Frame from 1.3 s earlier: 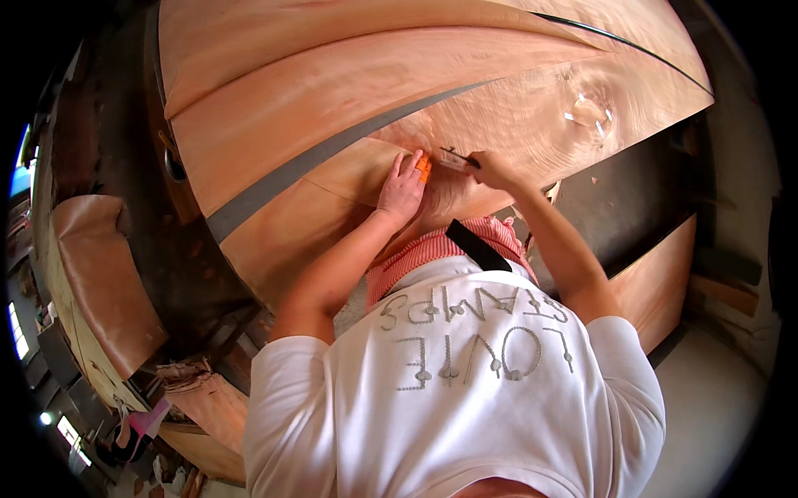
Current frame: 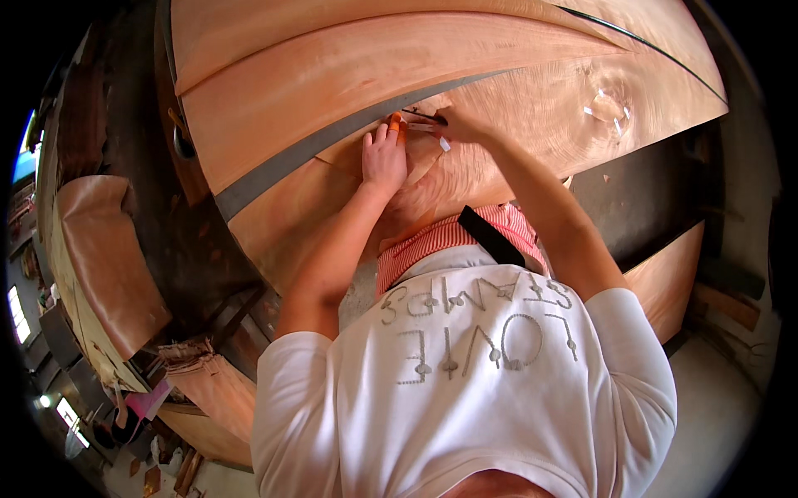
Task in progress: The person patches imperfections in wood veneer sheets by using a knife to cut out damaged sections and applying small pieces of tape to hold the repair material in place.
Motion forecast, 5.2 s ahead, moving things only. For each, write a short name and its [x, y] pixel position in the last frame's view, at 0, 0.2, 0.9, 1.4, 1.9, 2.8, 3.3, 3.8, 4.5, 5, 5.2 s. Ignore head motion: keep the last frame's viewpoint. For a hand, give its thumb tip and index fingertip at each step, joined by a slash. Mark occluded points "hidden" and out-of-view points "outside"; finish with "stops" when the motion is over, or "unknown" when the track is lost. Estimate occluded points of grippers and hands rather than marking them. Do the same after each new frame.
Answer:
black utility knife: [426, 118] [445, 120] [449, 172] [426, 128] [364, 126] [323, 125] [359, 172] [415, 113] outside [469, 53] [466, 59]
long black rod: [648, 45] [648, 45] [648, 45] [648, 45] [648, 45] [648, 45] [648, 45] [648, 45] [648, 45] [648, 45] [491, 7]
knotted veneer sheet: [555, 124] [555, 124] [553, 122] [528, 111] stops
veneer patch piece: [312, 205] [308, 207] [318, 221] [317, 217] [317, 221] [316, 220] [315, 225] [322, 220] [331, 216] stops
long curled veneer strip: [349, 12] [349, 12] [349, 12] [349, 12] [349, 12] [349, 12] [349, 12] [349, 12] [302, 9] outside outside
small white tape piece: hidden hidden hidden [402, 119] [355, 144] [397, 121] stops
small white tape piece: hidden hidden hidden hidden hidden [331, 126] [321, 159] stops
left hand: [402, 153]/[398, 127] [403, 155]/[399, 127] [429, 209]/[425, 183] [394, 186]/[373, 159] [380, 186]/[356, 165] [361, 173]/[330, 158] [389, 210]/[359, 188] [403, 207]/[380, 181] [387, 185]/[383, 173] [364, 6]/[351, 4] [354, 30]/[349, 26]
right hand: [435, 128]/[440, 129] [447, 138]/[450, 144] [447, 184]/[452, 185] [423, 146]/[421, 145] [366, 142]/[368, 140] [338, 126]/[340, 119] [370, 180]/[377, 167] [414, 123]/[416, 121] outside [482, 54]/[466, 40] [483, 62]/[466, 44]

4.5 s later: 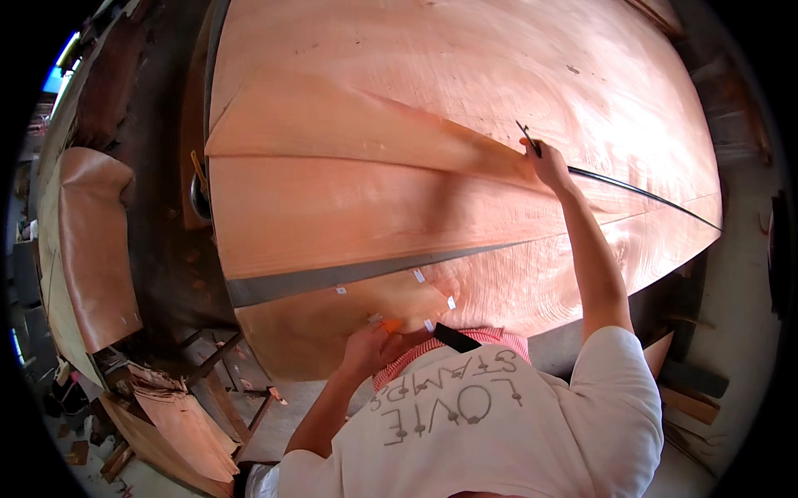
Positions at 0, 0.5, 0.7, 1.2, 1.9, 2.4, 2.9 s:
black utility knife: [531, 142] [503, 222] [498, 227] [497, 315] [501, 302] [463, 386] [324, 371]
long black rod: [617, 183] [617, 183] [536, 170] [481, 207] [443, 284] [421, 331] [395, 337]
long curled veneer strip: [362, 128] [369, 119] [359, 131] [500, 216] stops
left hand: [398, 336]/[396, 322] [422, 137]/[408, 128] [403, 158]/[398, 149] [274, 217]/[256, 211] [294, 332]/[280, 323] [288, 334]/[267, 317] [270, 352]/[255, 332]
right hand: [529, 146]/[525, 143] [514, 224]/[504, 207] [511, 233]/[503, 213] [514, 309]/[497, 297] [510, 307]/[501, 294] [458, 387]/[457, 378] [325, 375]/[318, 357]

